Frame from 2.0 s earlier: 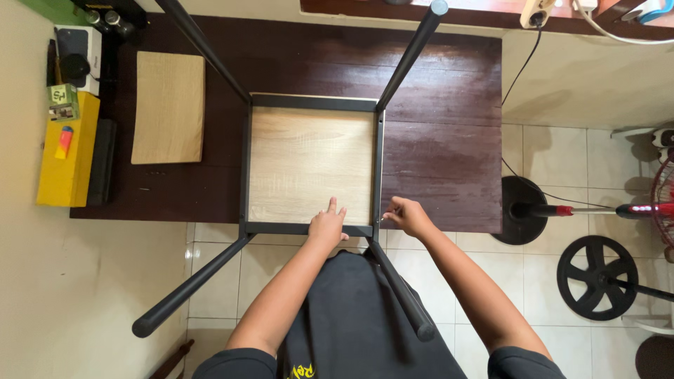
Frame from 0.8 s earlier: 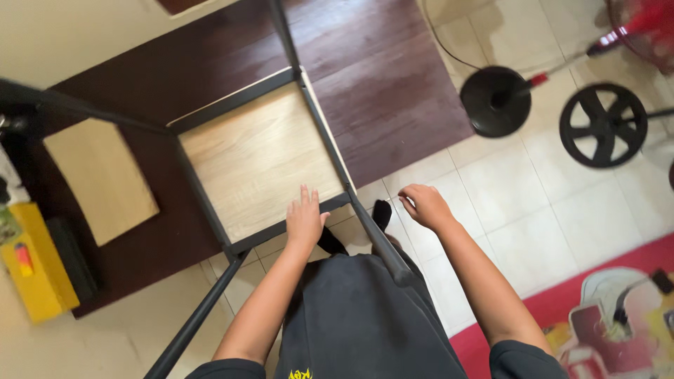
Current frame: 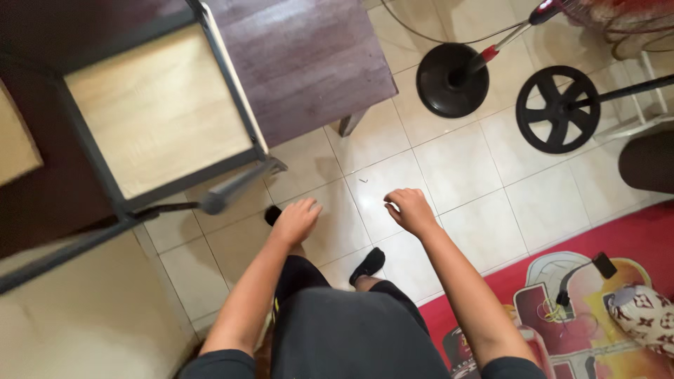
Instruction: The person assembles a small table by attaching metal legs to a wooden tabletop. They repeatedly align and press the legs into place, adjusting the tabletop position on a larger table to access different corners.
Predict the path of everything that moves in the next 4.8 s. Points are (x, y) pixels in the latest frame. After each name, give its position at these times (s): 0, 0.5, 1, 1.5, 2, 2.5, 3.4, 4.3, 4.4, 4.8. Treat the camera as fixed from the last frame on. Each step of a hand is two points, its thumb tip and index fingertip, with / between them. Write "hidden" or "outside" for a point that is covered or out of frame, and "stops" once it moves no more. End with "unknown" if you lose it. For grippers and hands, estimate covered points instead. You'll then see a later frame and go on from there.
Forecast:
small metal hex key: (363, 180) (363, 180) (369, 171) (375, 160) (357, 151) (332, 129) (299, 119) (298, 121) (296, 122) (301, 125)
left hand: (313, 220)/(319, 208) (360, 198)/(361, 186) (357, 182)/(357, 172) (356, 180)/(355, 166) (321, 167)/(321, 150) (274, 145)/(271, 130) (284, 161)/(288, 133) stops
right hand: (387, 205)/(388, 202) (403, 189)/(403, 189) (372, 176)/(374, 172) (380, 163)/(381, 160) (362, 155)/(364, 151) (340, 122)/(333, 124) (307, 122)/(305, 120) stops

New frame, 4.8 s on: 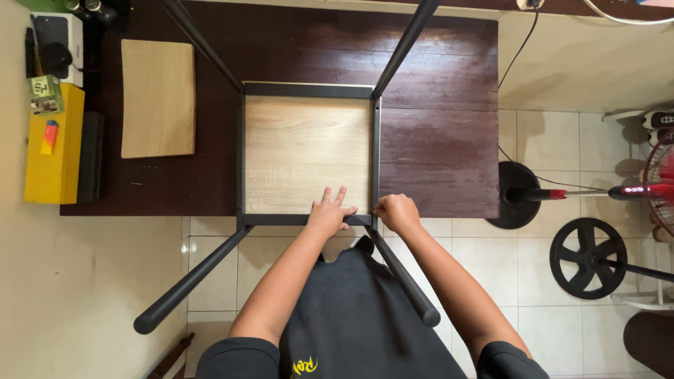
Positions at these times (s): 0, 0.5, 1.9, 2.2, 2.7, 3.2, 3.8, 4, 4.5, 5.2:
right hand: (377, 212)/(378, 210) (375, 214)/(370, 207) (376, 203)/(381, 192) (380, 212)/(380, 201) (378, 214)/(386, 211) (371, 213)/(371, 212) (370, 220)/(372, 217) (371, 205)/(373, 204) (384, 205)/(391, 206) (381, 213)/(393, 216)

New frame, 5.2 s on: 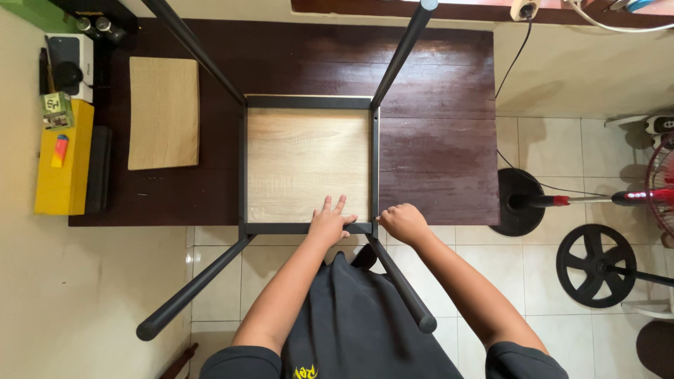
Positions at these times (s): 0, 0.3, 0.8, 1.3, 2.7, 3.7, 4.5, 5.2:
small metal hex key: (378, 218) (374, 217) (379, 217) (379, 211) (371, 208) (363, 204) (371, 215) (361, 212)
right hand: (378, 220)/(390, 223) (374, 220)/(378, 214) (385, 229)/(382, 221) (379, 213)/(379, 207) (369, 213)/(373, 200) (371, 217)/(379, 214) (376, 222)/(372, 219) (364, 218)/(370, 217)

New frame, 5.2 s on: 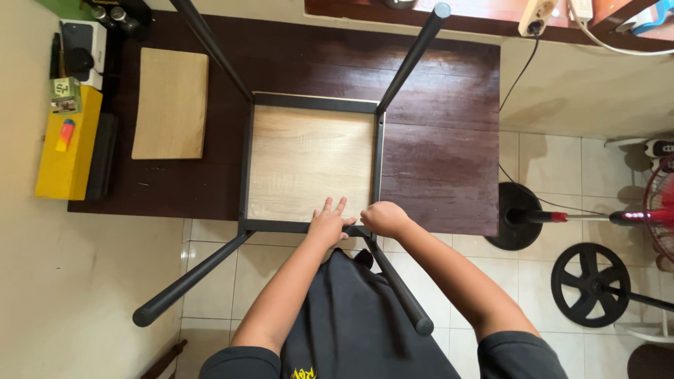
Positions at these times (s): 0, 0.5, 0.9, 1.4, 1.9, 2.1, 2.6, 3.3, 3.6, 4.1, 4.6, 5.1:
small metal hex key: (363, 216) (378, 219) (380, 216) (376, 224) (375, 224) (373, 221) (371, 218) (373, 214) (373, 214) (377, 223) stops
right hand: (366, 222)/(372, 221) (381, 210)/(383, 209) (384, 217)/(385, 212) (375, 225)/(383, 229) (380, 233)/(382, 230) (377, 232)/(377, 227) (371, 214)/(380, 222) (381, 224)/(376, 217) (383, 225)/(375, 218) (379, 225)/(385, 223) stops

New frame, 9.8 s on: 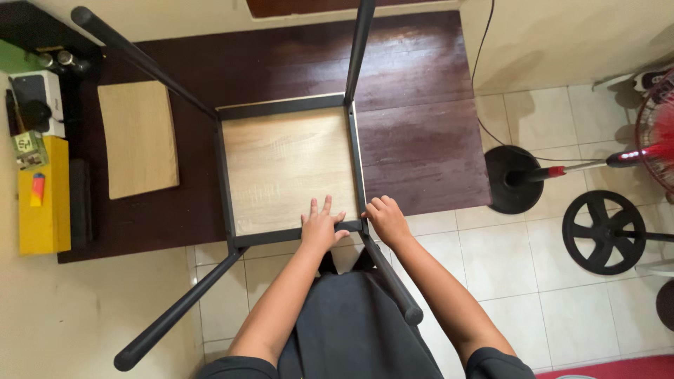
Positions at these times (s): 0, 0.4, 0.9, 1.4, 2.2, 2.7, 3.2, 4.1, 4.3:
small metal hex key: (363, 215) (364, 209) (392, 233) (380, 284) (282, 251) (262, 231) stops
left hand: (349, 236)/(345, 213) (343, 244)/(346, 216) (337, 250)/(336, 227) (323, 311)/(318, 289) (257, 286)/(246, 264) (243, 251)/(244, 225) (268, 249)/(259, 218) stops
right hand: (365, 214)/(370, 215) (369, 211)/(364, 210) (394, 235)/(393, 233) (383, 285)/(381, 281) (285, 251)/(282, 249) (268, 230)/(265, 230) (266, 229)/(261, 230) (270, 227)/(264, 222) (269, 230)/(263, 225)

